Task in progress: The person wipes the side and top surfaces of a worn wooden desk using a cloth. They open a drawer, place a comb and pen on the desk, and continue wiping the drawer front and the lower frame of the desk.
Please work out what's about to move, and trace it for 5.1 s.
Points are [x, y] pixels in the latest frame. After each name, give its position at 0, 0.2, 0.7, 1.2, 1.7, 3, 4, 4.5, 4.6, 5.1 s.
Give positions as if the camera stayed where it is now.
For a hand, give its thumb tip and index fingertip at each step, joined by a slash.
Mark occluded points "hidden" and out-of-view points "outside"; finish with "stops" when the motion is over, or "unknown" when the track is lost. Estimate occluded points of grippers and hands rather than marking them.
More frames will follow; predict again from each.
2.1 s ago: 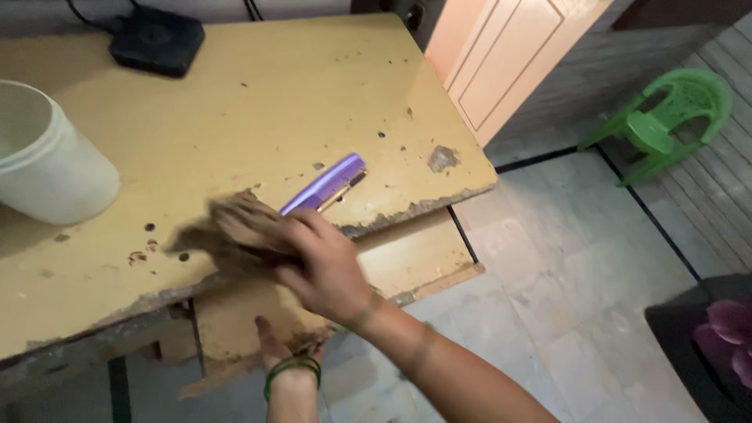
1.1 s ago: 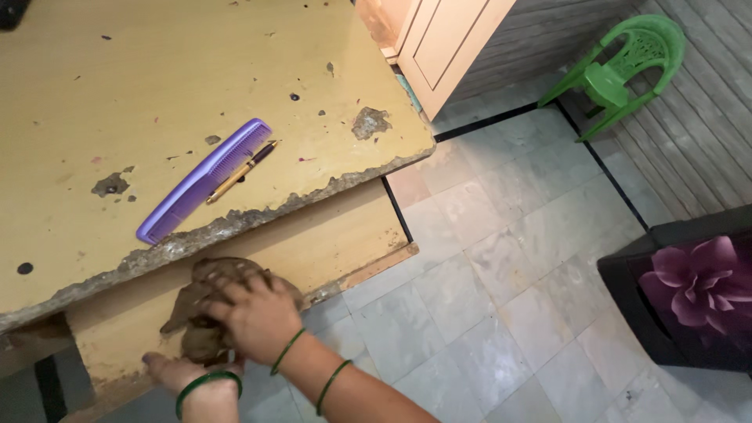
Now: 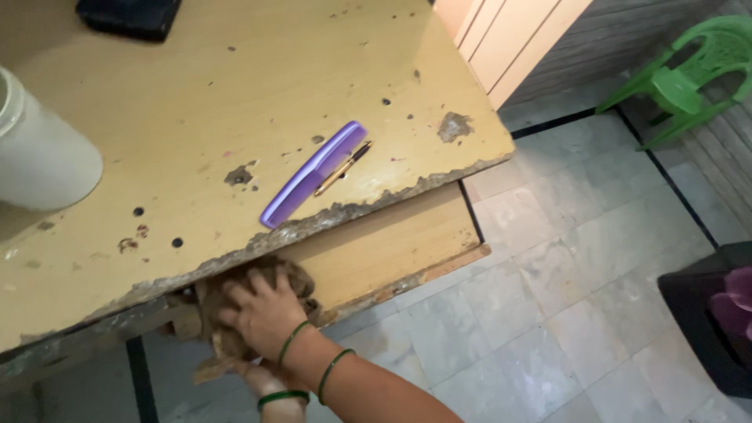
brown cloth: [247, 303] [295, 290] [429, 214] [264, 283] [373, 234] [392, 281] [353, 260] [381, 257] [404, 244] [333, 306]
wooden sliding keyboard tray: [341, 270] [338, 272] [325, 265] [341, 261] [339, 265] [313, 280] [332, 275] [319, 280] [316, 276] [333, 278]
left hand: [225, 366]/[261, 328] [220, 358]/[257, 322] [220, 356]/[257, 325] [233, 359]/[263, 317] [223, 364]/[265, 327] [257, 328]/[278, 316] [278, 340]/[279, 296] [282, 345]/[279, 296] [280, 346]/[278, 296] [282, 362]/[282, 311]
right hand: [241, 330]/[221, 313] [296, 315]/[273, 307] [437, 238]/[425, 206] [246, 320]/[225, 276] [373, 232]/[363, 211] [377, 305]/[367, 299] [343, 281]/[335, 252] [392, 274]/[376, 252] [409, 263]/[397, 237] [317, 327]/[304, 305]

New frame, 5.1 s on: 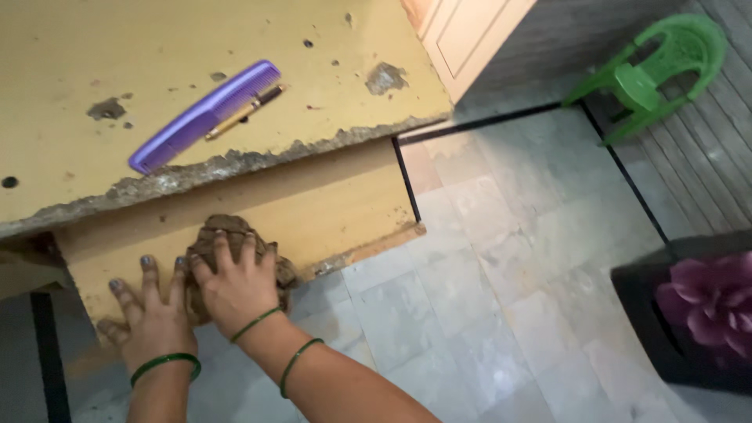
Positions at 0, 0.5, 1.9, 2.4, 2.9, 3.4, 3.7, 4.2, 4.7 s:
brown cloth: [233, 261] [353, 198] [220, 223] [367, 173] [215, 226] [320, 190] [370, 184] [251, 248] [377, 240]
left hand: [169, 324]/[177, 266] [160, 322]/[177, 253] [169, 321]/[180, 260] [152, 317]/[175, 251] [166, 315]/[176, 256] [180, 322]/[176, 254] [187, 324]/[181, 254] [192, 328]/[180, 257] [194, 319]/[170, 250]
right hand: [208, 283]/[196, 257] [358, 219]/[343, 180] [206, 238]/[190, 213] [373, 181]/[367, 150] [197, 240]/[205, 202] [321, 211]/[296, 188] [373, 197]/[356, 173] [226, 275]/[208, 249] [373, 244]/[397, 215]

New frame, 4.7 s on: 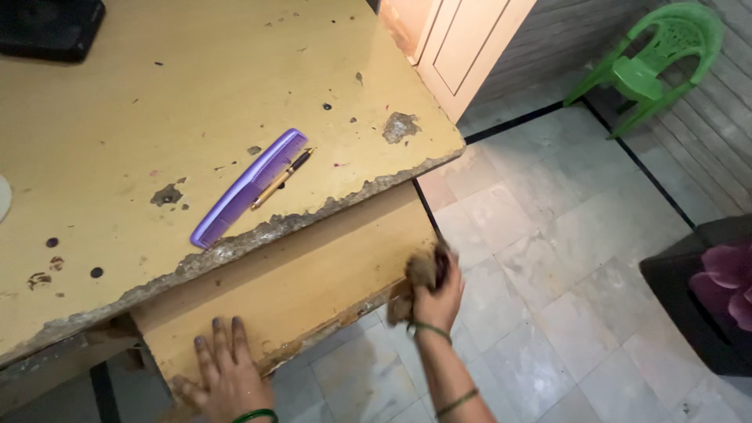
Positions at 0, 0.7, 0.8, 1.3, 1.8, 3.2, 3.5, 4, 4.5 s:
brown cloth: [421, 280] [363, 290] [355, 275] [338, 246] [345, 277] [204, 332] [304, 274] [255, 304] [197, 314]
wooden sliding keyboard tray: [288, 288] [284, 274] [286, 276] [295, 255] [282, 251] stops
left hand: [259, 380]/[230, 318] [238, 350]/[243, 327] [226, 331]/[229, 301] [228, 303]/[195, 242] [233, 299]/[183, 239] [130, 340]/[78, 283] [155, 330]/[100, 279] [142, 327]/[66, 290] [92, 320]/[47, 301]
right hand: [417, 284]/[436, 253] [374, 284]/[391, 270] [363, 266]/[381, 251] [342, 236]/[375, 227] [350, 267]/[363, 250] [215, 338]/[187, 312] [314, 300]/[296, 254] [261, 309]/[235, 290] [201, 313]/[210, 295]

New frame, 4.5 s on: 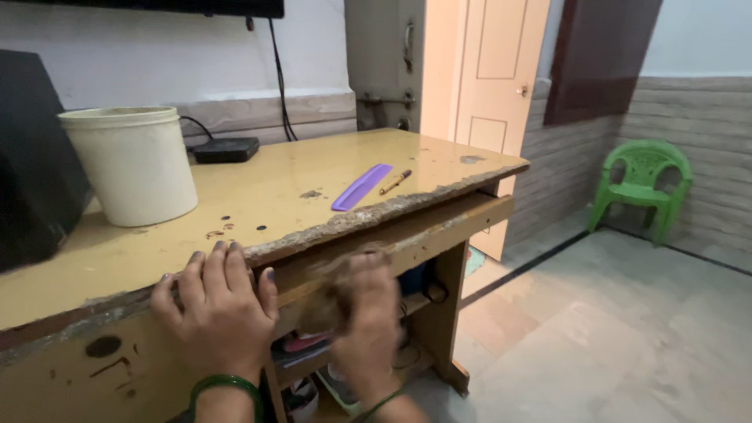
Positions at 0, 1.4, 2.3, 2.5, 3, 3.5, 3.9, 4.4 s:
brown cloth: [341, 294] [471, 236] [455, 255] [437, 261] [511, 228] [481, 235] [501, 231] [478, 251]
left hand: [260, 265]/[228, 247] [423, 249]/[383, 196] [419, 247]/[382, 206] stops
right hand: [341, 302]/[358, 254] [464, 247]/[485, 200] [445, 269]/[466, 227] [439, 275]/[433, 244] [501, 230]/[519, 189] [491, 245]/[469, 213] [485, 232]/[510, 199] [484, 251]/[481, 219]

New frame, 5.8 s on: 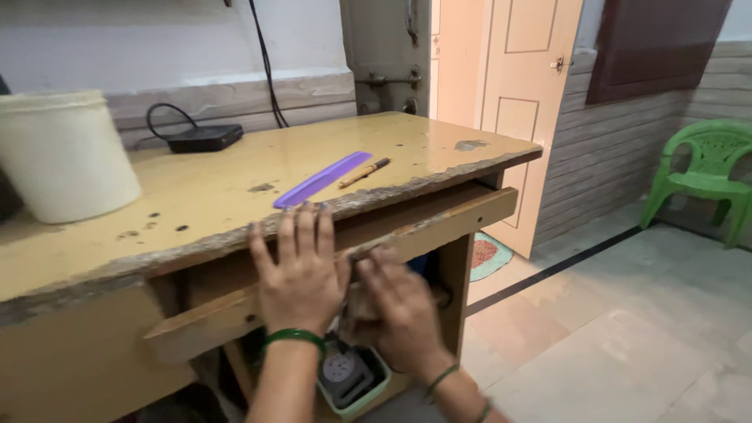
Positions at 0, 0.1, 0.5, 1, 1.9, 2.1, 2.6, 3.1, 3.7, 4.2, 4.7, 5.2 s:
brown cloth: [364, 300] [398, 268] [336, 293] [345, 296] outside outside outside outside outside outside outside [15, 386]
left hand: [344, 248]/[319, 207] [345, 252]/[315, 207] [187, 306]/[140, 228] [197, 311]/[144, 258] outside outside outside outside outside outside outside outside
right hand: [362, 315]/[368, 262] [395, 284]/[402, 231] [333, 303]/[356, 250] [343, 307]/[357, 254] [17, 410]/outside outside outside outside outside outside outside [55, 422]/outside

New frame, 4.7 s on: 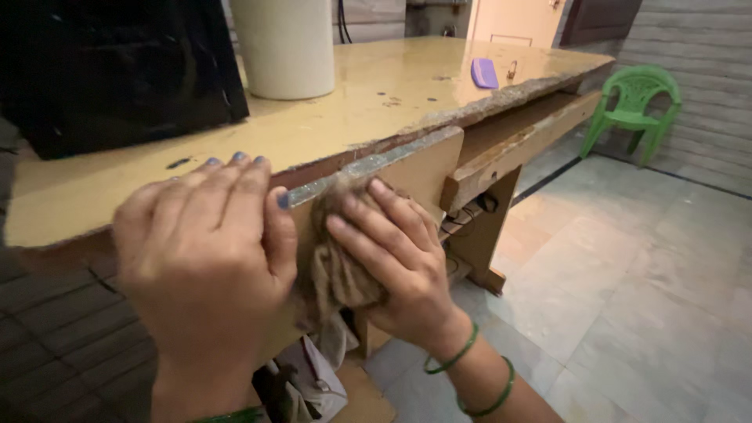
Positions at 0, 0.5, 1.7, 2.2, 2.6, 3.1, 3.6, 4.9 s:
brown cloth: [347, 253] [409, 192] [484, 180] [424, 214] [327, 308] [248, 270] [420, 224] [428, 254]
left hand: [270, 178]/[260, 170] [244, 207]/[241, 181] [346, 234]/[327, 169] [346, 234]/[346, 170] [244, 367]/[184, 299] outside/[129, 319] [334, 341]/[286, 283] [293, 332]/[298, 280]
right hand: [344, 269]/[340, 222] [413, 229]/[433, 161] [461, 198]/[517, 152] [411, 234]/[429, 189] [322, 309]/[337, 271] [214, 328]/[152, 276] [396, 233]/[388, 207] [410, 267]/[430, 225]

